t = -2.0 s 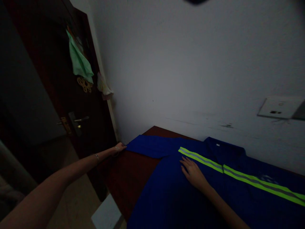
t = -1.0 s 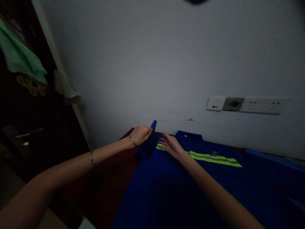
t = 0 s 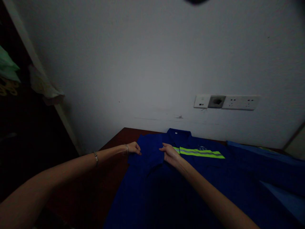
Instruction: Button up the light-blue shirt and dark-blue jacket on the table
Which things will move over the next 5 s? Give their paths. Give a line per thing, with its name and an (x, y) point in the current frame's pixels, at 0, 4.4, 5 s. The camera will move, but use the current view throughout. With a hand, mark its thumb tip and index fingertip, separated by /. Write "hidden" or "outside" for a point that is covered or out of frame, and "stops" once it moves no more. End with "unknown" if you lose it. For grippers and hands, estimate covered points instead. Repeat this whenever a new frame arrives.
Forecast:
dark-blue jacket with reflective stripe: (177, 183) (184, 187) (195, 180)
left hand: (141, 156)/(139, 155) (144, 151)/(143, 154) (224, 162)/(227, 165)
right hand: (159, 152)/(158, 144) outside outside

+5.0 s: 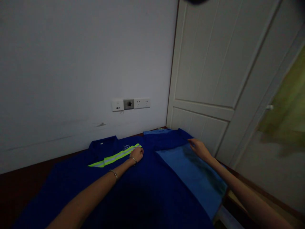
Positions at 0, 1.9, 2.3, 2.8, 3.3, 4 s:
dark-blue jacket with reflective stripe: (122, 188) (116, 194) (103, 218) (99, 227) outside (103, 203)
left hand: (140, 153)/(143, 155) (122, 152)/(123, 149) (64, 167)/(68, 166) (30, 228)/outside unknown
right hand: (190, 144)/(186, 141) (171, 108)/(169, 109) (136, 99)/(132, 101) outside outside (137, 140)/(139, 143)

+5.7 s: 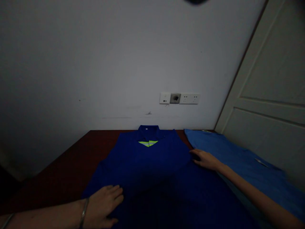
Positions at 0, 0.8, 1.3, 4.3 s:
left hand: (115, 220)/(121, 205) (117, 219)/(118, 218) (121, 203)/(123, 199) (100, 138)/(104, 146)
right hand: (195, 160)/(189, 153) (202, 153)/(197, 154) (198, 156)/(190, 152) (219, 145)/(215, 144)

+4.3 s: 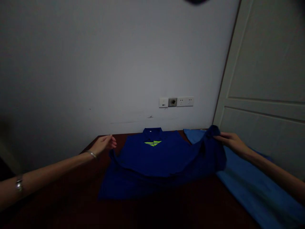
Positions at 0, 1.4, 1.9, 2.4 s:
left hand: (115, 135)/(116, 143) (114, 185)/(124, 174) (112, 183)/(125, 174) (122, 164)/(123, 167)
right hand: (208, 136)/(206, 136) (201, 142)/(201, 144) unknown

